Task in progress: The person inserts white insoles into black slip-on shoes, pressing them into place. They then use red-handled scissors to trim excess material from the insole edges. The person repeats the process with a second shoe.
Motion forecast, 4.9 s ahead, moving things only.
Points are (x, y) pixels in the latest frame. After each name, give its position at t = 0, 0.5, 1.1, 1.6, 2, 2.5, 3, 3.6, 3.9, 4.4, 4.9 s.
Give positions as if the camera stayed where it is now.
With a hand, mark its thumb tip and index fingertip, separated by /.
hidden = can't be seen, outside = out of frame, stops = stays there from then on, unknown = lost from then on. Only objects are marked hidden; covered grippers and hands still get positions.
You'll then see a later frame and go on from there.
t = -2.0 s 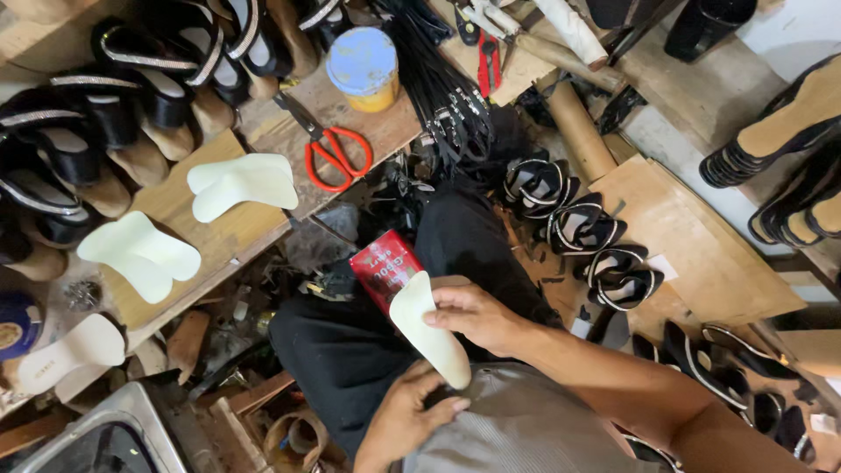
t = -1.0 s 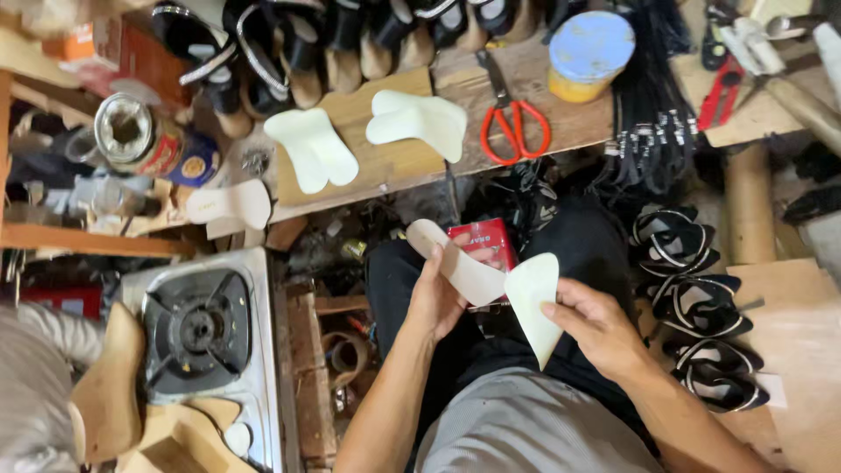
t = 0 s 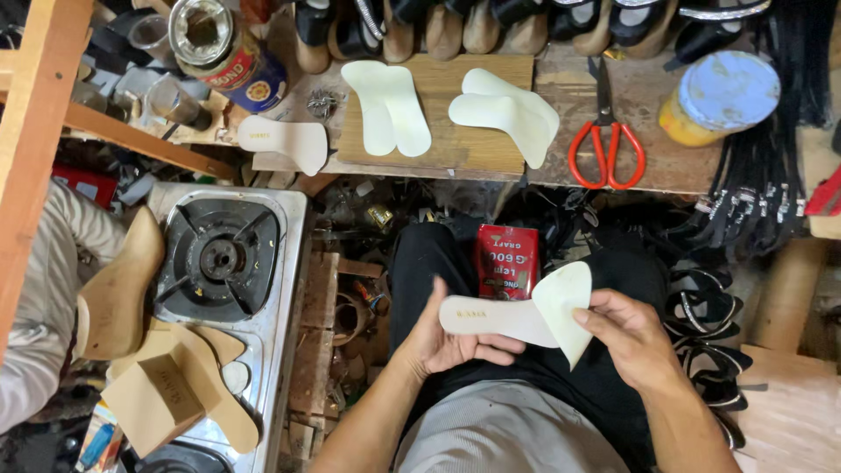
white insole: (565, 309) (587, 282) (526, 282) (361, 148) (322, 99) (326, 116) (326, 116) (326, 116) (326, 116) hidden hidden
white insole: (497, 319) (483, 295) (513, 324) hidden hidden hidden hidden hidden hidden hidden hidden
white insole: (505, 121) (505, 121) (505, 121) (505, 121) (505, 121) (527, 126) (575, 127) (497, 245) (403, 177) (324, 96) (317, 121)
white insole: (499, 89) (499, 89) (499, 89) (499, 89) (499, 89) (484, 77) (591, 131) (559, 241) (584, 253) (559, 279) (514, 246)
left hand: (432, 275)/(512, 309) (485, 307)/(483, 269) (511, 327)/(505, 276) (365, 169)/(324, 124) (351, 138)/(334, 108) (523, 123)/(539, 75) (567, 156)/(571, 122) (500, 246)/(509, 238) (405, 172)/(398, 137) (327, 101)/(288, 65) (407, 185)/(403, 161)
right hand: (580, 315)/(573, 306) (594, 285)/(593, 274) (535, 290)/(539, 282) (552, 307)/(551, 292) (556, 328)/(552, 314) (534, 328)/(527, 312) (545, 286)/(544, 267) (563, 241)/(561, 234) (590, 250)/(588, 238) (565, 277)/(559, 268) (522, 247)/(520, 237)

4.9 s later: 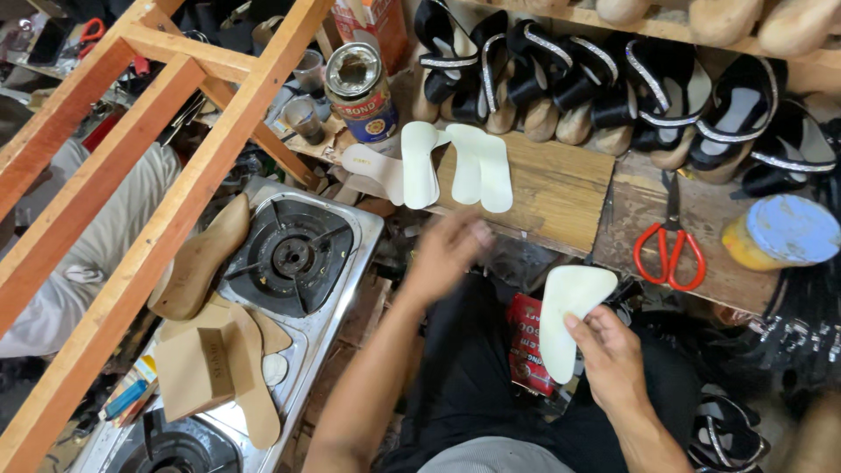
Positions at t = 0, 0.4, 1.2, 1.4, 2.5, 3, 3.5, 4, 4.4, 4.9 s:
white insole: (568, 315) (473, 210) (418, 168) (418, 168) (418, 168) (418, 168) (418, 168) (418, 168) (418, 168) hidden
white insole: outside outside outside outside (527, 391) (519, 304) (481, 169) (422, 167) stops
left hand: (481, 235)/(479, 214) (459, 218)/(463, 202) (429, 109)/(407, 80) (422, 28)/outside (502, 358)/(506, 355) (501, 283)/(503, 277) (453, 188)/(445, 181) (420, 187)/(426, 207) (496, 293)/(503, 321) (592, 454)/(604, 388)
right hand: (569, 320)/(567, 311) (559, 323)/(557, 306) (572, 365)/(568, 348) (563, 361)/(561, 344) (538, 400)/(537, 395) (554, 396)/(548, 383) (565, 403)/(558, 392) (554, 404)/(545, 393) (554, 382)/(547, 369) (601, 389)/(581, 391)

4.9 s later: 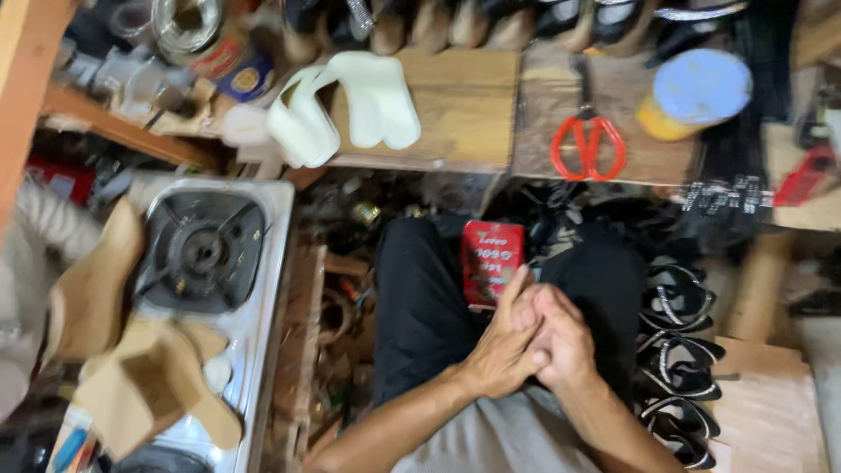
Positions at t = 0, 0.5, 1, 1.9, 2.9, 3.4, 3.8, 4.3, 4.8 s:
black shoe with rhinestone strap: hidden hidden hidden outside outside outside outside (562, 116) (528, 166)
left hand: (547, 360)/(549, 296) (539, 360)/(541, 306) (523, 322)/(515, 311) (457, 278)/(447, 290) (470, 269)/(454, 278) (468, 270)/(456, 277) (495, 255)/(499, 237) (542, 258)/(535, 196) (501, 233)/(509, 235)
right hand: (550, 297)/(533, 304) (538, 303)/(531, 326) (646, 265)/(621, 294) (606, 202)/(588, 213) outside outside (735, 123)/(826, 36) (565, 258)/(586, 196) (538, 253)/(548, 220)

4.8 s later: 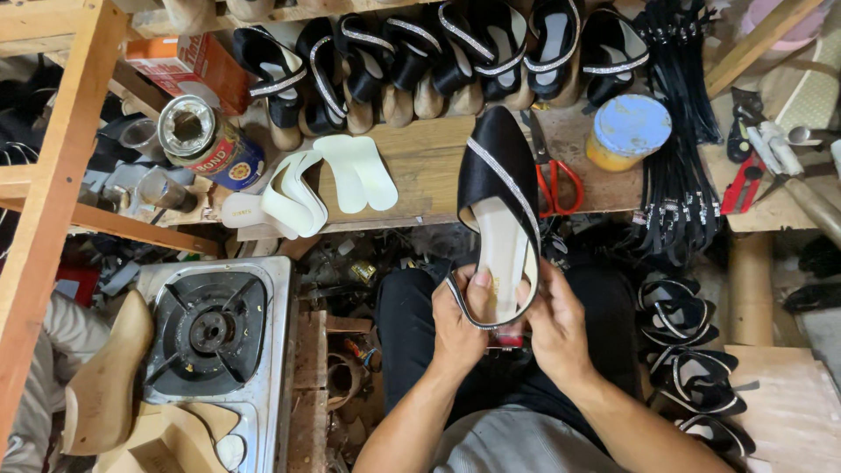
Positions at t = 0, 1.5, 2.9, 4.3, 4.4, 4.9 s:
white insole: (301, 193) (301, 193) (301, 193) (299, 184) (286, 184) (262, 178)
black shoe with rhinestone strap: (499, 210) outside hidden hidden hidden hidden
black shoe with rhinestone strap: (612, 55) (612, 55) (640, 56) (503, 336) stops
left hand: (484, 274)/(494, 274) (486, 351)/(492, 328) (494, 335)/(489, 304) (316, 195)/(296, 192) (304, 187)/(278, 184) (259, 186)/(241, 159)
right hand: (523, 288)/(527, 256) outside (663, 23)/(668, 22) (532, 359)/(529, 343) (535, 357)/(533, 341) (533, 348)/(530, 333)

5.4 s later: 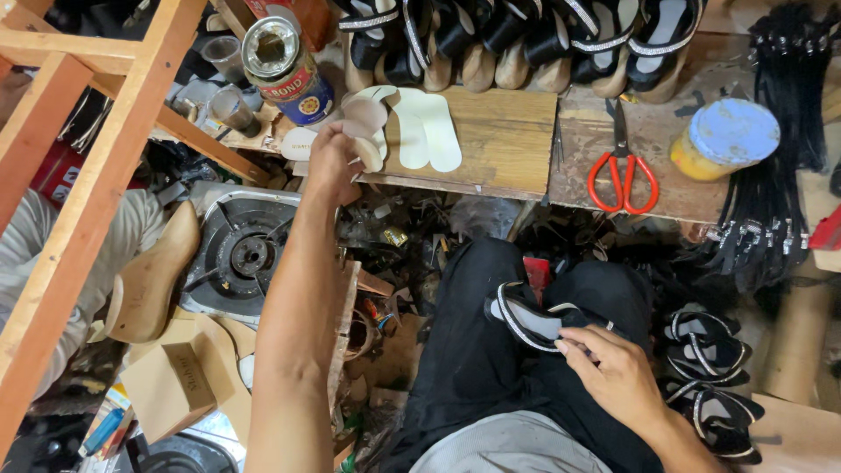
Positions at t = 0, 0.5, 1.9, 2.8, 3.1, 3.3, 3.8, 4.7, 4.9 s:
white insole: (360, 125) (351, 144) (526, 333) (526, 372) (554, 325) (560, 314) (531, 322) (513, 312) (516, 312)
black shoe with rhinestone strap: (541, 321) (540, 319) (572, 293) (572, 293) (555, 314) (556, 318) (531, 319) (508, 319) (512, 319)
left hand: (352, 130)/(355, 111) (364, 127)/(348, 100) (502, 320)/(515, 312) (503, 384)/(505, 373) (484, 325)/(485, 300) (495, 321)/(495, 284) (504, 339)/(493, 287) (488, 315)/(498, 296) (490, 310)/(500, 299)
right hand: (561, 347)/(562, 331) (555, 345)/(556, 331) (532, 366)/(543, 325) (546, 402)/(546, 381) (577, 362)/(572, 345) (579, 350)/(574, 333) (557, 348)/(544, 332) (544, 336)/(531, 321) (544, 336)/(532, 323)

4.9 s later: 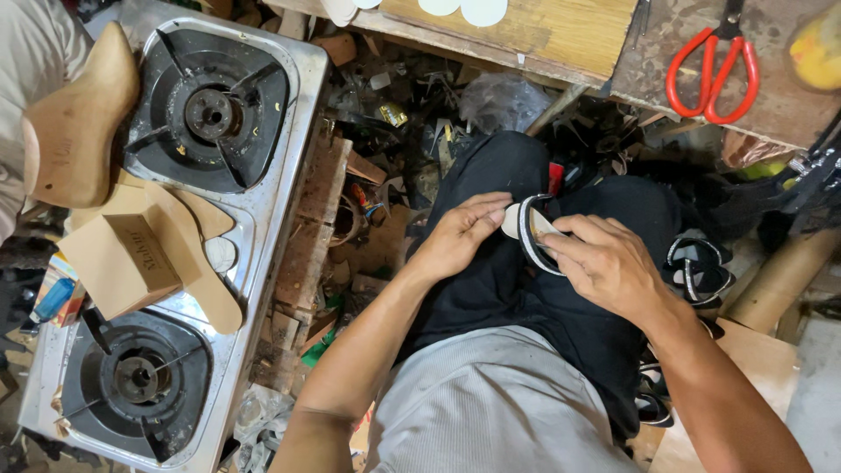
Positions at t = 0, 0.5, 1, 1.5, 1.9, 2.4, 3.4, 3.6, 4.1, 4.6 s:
white insole: (528, 223) (532, 239) (533, 245) (533, 246) (531, 249) (537, 260) (532, 269) (533, 270) (532, 281) (555, 200)
black shoe with rhinestone strap: (541, 242) (555, 248) (576, 253) (582, 258) (586, 262) (596, 269) (595, 271) (595, 271) (588, 284) (634, 166)
left hand: (497, 217)/(510, 205) (512, 233)/(520, 211) (504, 232)/(514, 212) (506, 229)/(513, 217) (505, 229)/(512, 223) (500, 235)/(505, 230) (497, 253)/(503, 243) (500, 252)/(504, 243) (503, 272)/(496, 255) (537, 249)/(533, 215)
right hand: (555, 255)/(545, 238) (557, 271)/(549, 250) (567, 254)/(550, 242) (566, 257)/(551, 244) (563, 260)/(548, 245) (564, 255)/(563, 249) (559, 262)/(559, 257) (561, 262)/(558, 256) (558, 268)/(561, 261) (566, 271)/(570, 243)

